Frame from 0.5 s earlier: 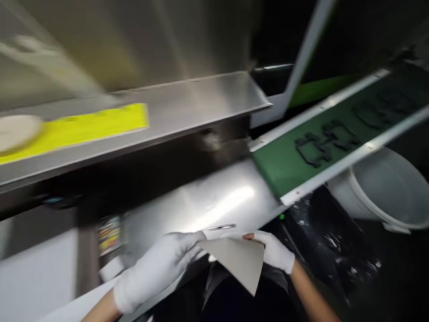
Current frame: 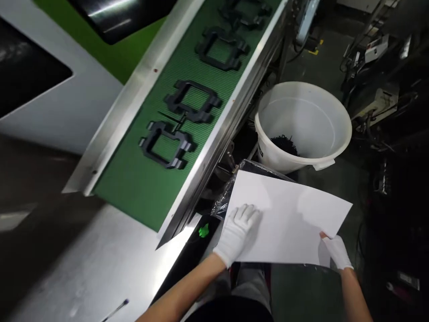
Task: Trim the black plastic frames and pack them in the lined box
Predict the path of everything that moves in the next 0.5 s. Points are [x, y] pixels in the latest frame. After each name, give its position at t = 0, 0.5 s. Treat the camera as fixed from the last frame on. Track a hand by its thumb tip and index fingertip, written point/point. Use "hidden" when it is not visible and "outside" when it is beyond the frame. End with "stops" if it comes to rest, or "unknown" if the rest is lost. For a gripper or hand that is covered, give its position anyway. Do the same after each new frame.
white paper sheet: [290, 219] [269, 205]
left hand: [247, 228]/[257, 214] [245, 202]/[248, 192]
right hand: [315, 229]/[316, 233] [287, 223]/[291, 229]

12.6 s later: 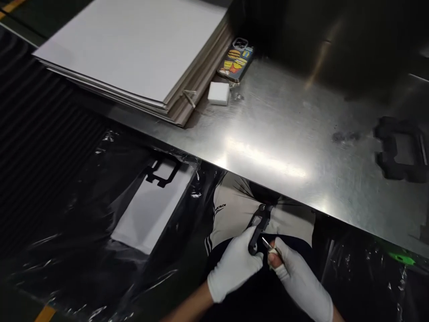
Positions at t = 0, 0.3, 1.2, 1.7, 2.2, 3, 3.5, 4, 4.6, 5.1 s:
black plastic frame: [259, 229] [257, 229] [256, 229] [248, 223] [235, 228] [240, 236] [240, 234] [257, 183] [299, 167] [303, 169]
slim utility knife: [271, 249] [262, 245] [264, 248] [283, 227] [285, 243] [265, 253] [271, 255] [281, 222] [293, 180] [321, 170]
left hand: [260, 256]/[266, 242] [259, 251]/[262, 244] [259, 251]/[260, 249] [232, 223]/[227, 225] [258, 242]/[251, 241] [260, 251]/[249, 252] [262, 250]/[249, 255] [252, 177]/[249, 218] [304, 154]/[298, 187] [308, 154]/[299, 184]
right hand: [268, 254]/[269, 265] [260, 245]/[254, 253] [261, 247]/[263, 265] [272, 222]/[270, 219] [283, 241]/[278, 255] [263, 252]/[267, 267] [271, 252]/[272, 267] unknown

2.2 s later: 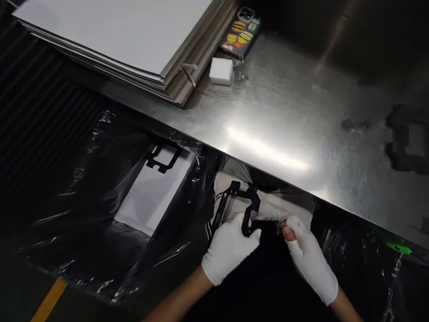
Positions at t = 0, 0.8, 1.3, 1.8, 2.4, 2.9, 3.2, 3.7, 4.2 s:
black plastic frame: [235, 213] [239, 220] [239, 219] [261, 162] [305, 148] [310, 150] [282, 156] [230, 174] [193, 199]
slim utility knife: [284, 227] [264, 237] [270, 239] [281, 207] [296, 166] [326, 157] [343, 156] stops
left hand: [257, 226]/[250, 225] [259, 235]/[248, 236] [260, 234]/[248, 238] [256, 155]/[250, 198] [311, 135]/[303, 170] [317, 134]/[304, 167] [271, 132]/[255, 176] [203, 153]/[199, 195] [209, 238]/[212, 196]
right hand: [283, 226]/[277, 238] [262, 236]/[265, 250] [270, 236]/[270, 249] unknown

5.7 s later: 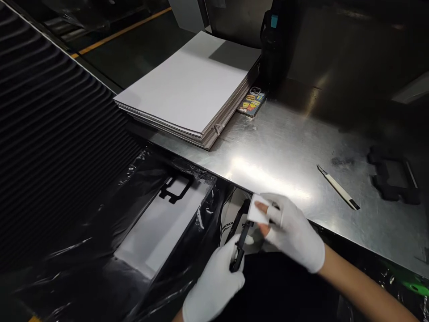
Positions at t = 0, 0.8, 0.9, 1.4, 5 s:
black plastic frame: [241, 237] [245, 237] [249, 237] [249, 226] [205, 190]
black plastic frame: [394, 174] [394, 174] [394, 174] [394, 174] [255, 245]
white foam block: [259, 209] [261, 216] [291, 187] [248, 267] [236, 120]
left hand: [235, 282]/[241, 265] [239, 285]/[250, 262] [240, 287]/[253, 257] [252, 271]/[257, 257] [262, 275]/[261, 269]
right hand: [256, 232]/[248, 212] [270, 219]/[263, 200] [287, 203]/[285, 185] [257, 265]/[246, 236] unknown

